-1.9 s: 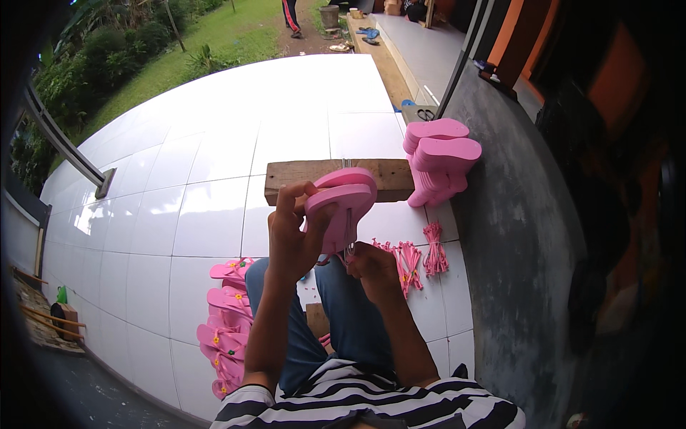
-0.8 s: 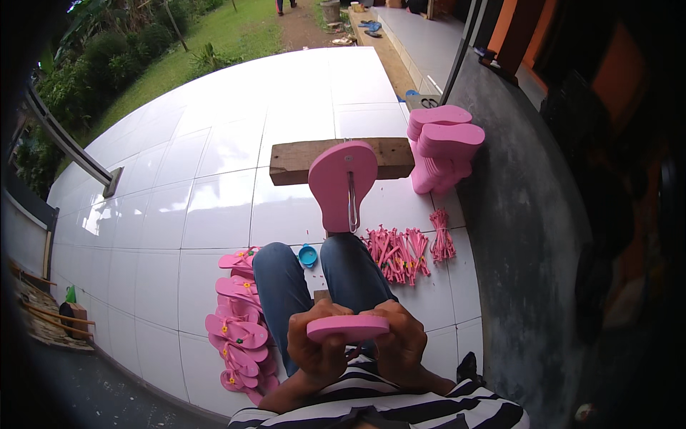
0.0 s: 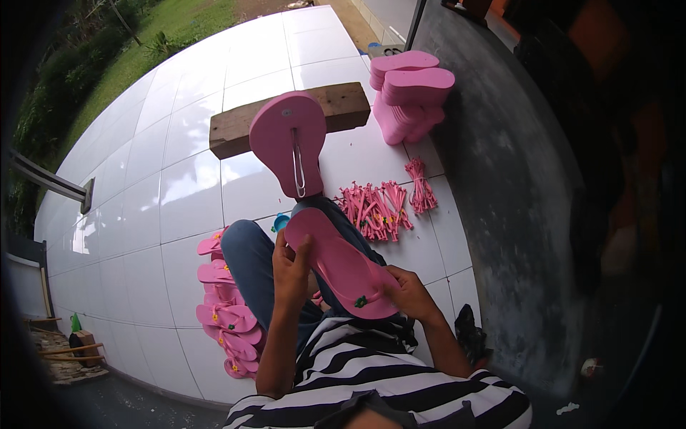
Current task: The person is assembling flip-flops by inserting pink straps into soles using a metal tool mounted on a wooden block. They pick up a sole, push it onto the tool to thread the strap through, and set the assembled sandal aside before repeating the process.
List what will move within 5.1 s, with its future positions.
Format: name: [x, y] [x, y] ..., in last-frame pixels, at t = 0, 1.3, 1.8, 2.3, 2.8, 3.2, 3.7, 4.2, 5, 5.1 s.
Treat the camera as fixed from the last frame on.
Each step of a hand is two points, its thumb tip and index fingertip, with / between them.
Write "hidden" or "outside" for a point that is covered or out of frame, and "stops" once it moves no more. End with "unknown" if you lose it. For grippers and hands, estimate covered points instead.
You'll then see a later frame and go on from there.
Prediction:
pink flip-flop with green flower: [341, 265] [431, 261] stops
pink flip-flop sole: [289, 142] [289, 142] [289, 142] [292, 143] [293, 141] [297, 160] [305, 194] [314, 231] [353, 210] [329, 230]
pink strap with yellow flower: hidden [334, 250] [343, 186] [336, 204] [325, 207] [337, 183] [327, 233] [343, 261] [345, 252] [342, 249]
left hand: [303, 234]/[302, 227] [336, 259]/[337, 252] [297, 224]/[292, 211] [285, 113]/[276, 96] [293, 124]/[283, 104] [297, 153]/[291, 132] [300, 189]/[293, 173] [311, 234]/[298, 215] [282, 247]/[279, 226] [303, 244]/[288, 224]
right hand: [378, 282]/[372, 275] [389, 228]/[384, 218] [334, 198]/[328, 175] [317, 199]/[315, 187] [319, 193]/[317, 182] [323, 162]/[328, 131] [306, 192]/[306, 170] [324, 266]/[350, 224] [359, 220]/[358, 200] [332, 236]/[342, 211]

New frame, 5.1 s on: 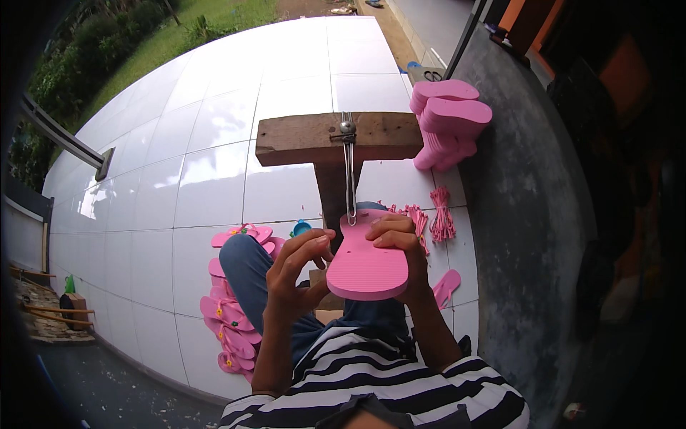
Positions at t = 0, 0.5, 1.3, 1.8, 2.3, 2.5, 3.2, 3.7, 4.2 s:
pink flip-flop sole: [368, 257] [366, 234] [363, 154] [361, 163] [361, 163] [361, 163] [361, 160] [364, 163] [369, 184]
pink strap with yellow flower: [370, 273] [361, 258] [346, 233] [347, 249] [358, 249] [356, 267] [358, 251] [364, 239] [351, 257]
left hand: [335, 264]/[326, 244] [345, 237]/[328, 223] [325, 178]/[315, 184] [338, 275]/[337, 271] [343, 265]/[345, 250] [352, 268]/[359, 258] [332, 120]/[336, 118] [354, 152]/[347, 143] [351, 174]/[364, 160]
right hand: [366, 262]/[380, 239] [361, 244]/[377, 217] [359, 173]/[406, 155] [353, 260]/[351, 249] [372, 266]/[369, 247] [361, 270]/[354, 253] [353, 231]/[360, 224] [358, 214]/[354, 201] [366, 201]/[372, 142]

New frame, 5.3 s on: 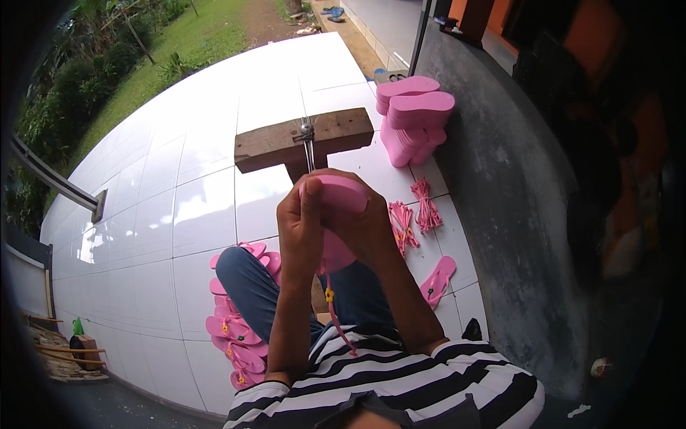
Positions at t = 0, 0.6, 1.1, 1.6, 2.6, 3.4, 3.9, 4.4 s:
pink flip-flop sole: [339, 214] [343, 214] [359, 211] [363, 295] [317, 274] [319, 239] [306, 157] [306, 162]
pink strap with yellow flower: [330, 297] [322, 281] [329, 269] [339, 342] [321, 310] [299, 269] [287, 244] [307, 248]
left hand: [309, 180]/[337, 183] [332, 189]/[342, 192] [349, 196]/[347, 195] [354, 279]/[355, 274] [309, 268]/[305, 254] [335, 236]/[295, 214] [306, 142]/[258, 120] [314, 285]/[320, 271]
right hand: [317, 208]/[320, 176] [326, 211]/[328, 180] [337, 218]/[330, 182] [346, 298]/[350, 254] [334, 286]/[338, 276] [340, 223]/[345, 210] [322, 165]/[334, 160] [312, 296]/[311, 295]

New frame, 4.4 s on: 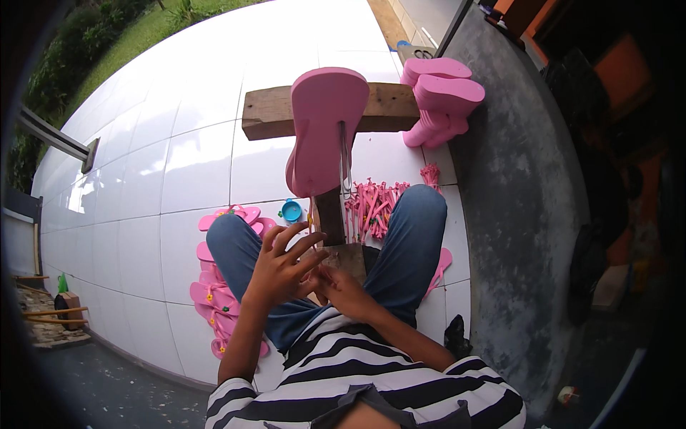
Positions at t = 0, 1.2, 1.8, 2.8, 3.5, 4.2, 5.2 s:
pink flip-flop with green flower: [441, 268] hidden hidden hidden hidden [439, 267] [321, 272]
pink flip-flop sole: [324, 131] [324, 140] [325, 138] [335, 182] [338, 298] [327, 255] [282, 217]
pink strap with yellow flower: [312, 227] [342, 218] [350, 218] hidden [359, 380] [345, 240] [279, 220]
left hand: [315, 269]/[324, 255] [329, 105]/[316, 85] [333, 101]/[326, 96] [344, 167]/[333, 156] [340, 275]/[330, 255] [296, 291]/[295, 273] [299, 279]/[281, 256]
right hand: [310, 278]/[308, 275] [364, 190]/[349, 200] [358, 179]/[345, 193] [366, 158]/[342, 156] [350, 290]/[355, 261] [416, 283]/[441, 290] [351, 320]/[367, 269]

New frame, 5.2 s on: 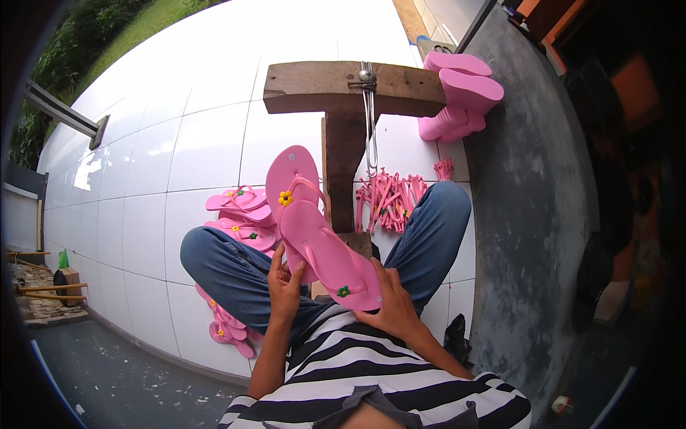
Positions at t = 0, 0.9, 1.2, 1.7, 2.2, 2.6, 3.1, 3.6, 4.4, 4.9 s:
pink flip-flop with green flower: [330, 257] [269, 229] [232, 202] [220, 217] stops
pink flip-flop sole: [293, 198] [276, 218] [242, 211] [226, 208] [226, 200] stops
pink strap with yellow flower: [294, 196] [269, 229] [224, 200] [214, 213] stops
pink flip-flop sole: [458, 62] [458, 62] [458, 62] [458, 62] [458, 62] [458, 62] [458, 62] [458, 62] [454, 60] [455, 186]
left hand: [305, 265]/[287, 241] [299, 260]/[290, 248] [249, 204]/[247, 206] [231, 219]/[233, 231] [238, 222]/[229, 234] [253, 222]/[253, 210] [246, 217]/[250, 209] [268, 195]/[271, 187] [293, 185]/[300, 179] [360, 251]/[391, 219]
right hand: [355, 311]/[375, 258] [313, 267]/[312, 217] [328, 240]/[339, 208] [346, 229]/[353, 212] [369, 245]/[367, 236] [441, 220]/[437, 216] [424, 167]/[423, 165] [431, 75]/[440, 66] [450, 48]/[449, 43] [395, 274]/[405, 274]

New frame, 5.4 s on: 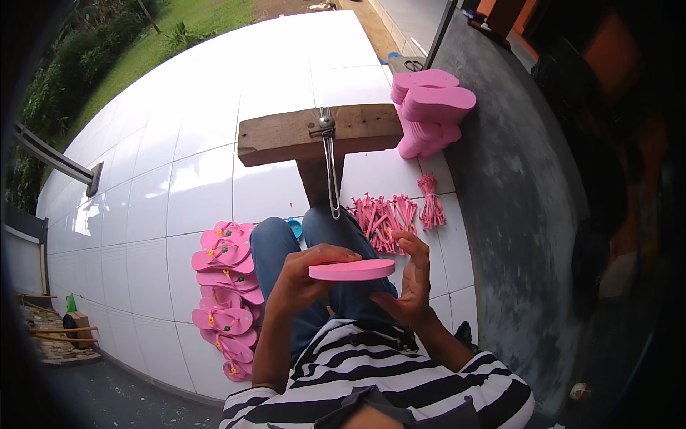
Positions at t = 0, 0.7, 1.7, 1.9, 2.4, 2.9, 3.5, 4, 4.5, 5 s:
pink flip-flop sole: [352, 270] [335, 226] [319, 153] [320, 155] [324, 153] [318, 156] stops
pink flip-flop sole: [443, 97] [443, 97] [443, 97] [443, 97] [448, 97] [431, 99] [344, 260] [344, 232] [342, 216] [332, 185]
left hand: [349, 276]/[349, 260] [336, 239]/[318, 227] [325, 145]/[280, 114] [321, 148]/[294, 122] [332, 154]/[306, 132] [324, 157]/[303, 131] [337, 249]/[336, 223] [323, 237]/[310, 227] [323, 223]/[300, 207] [316, 181]/[288, 166]
right hand: [367, 287]/[387, 254] [351, 236]/[356, 216] [341, 158]/[359, 168] [381, 150]/[386, 160] [422, 114]/[422, 85] [424, 113]/[434, 78] [336, 344]/[314, 336] [357, 238]/[364, 221] [352, 230]/[369, 184] [340, 193]/[379, 151]

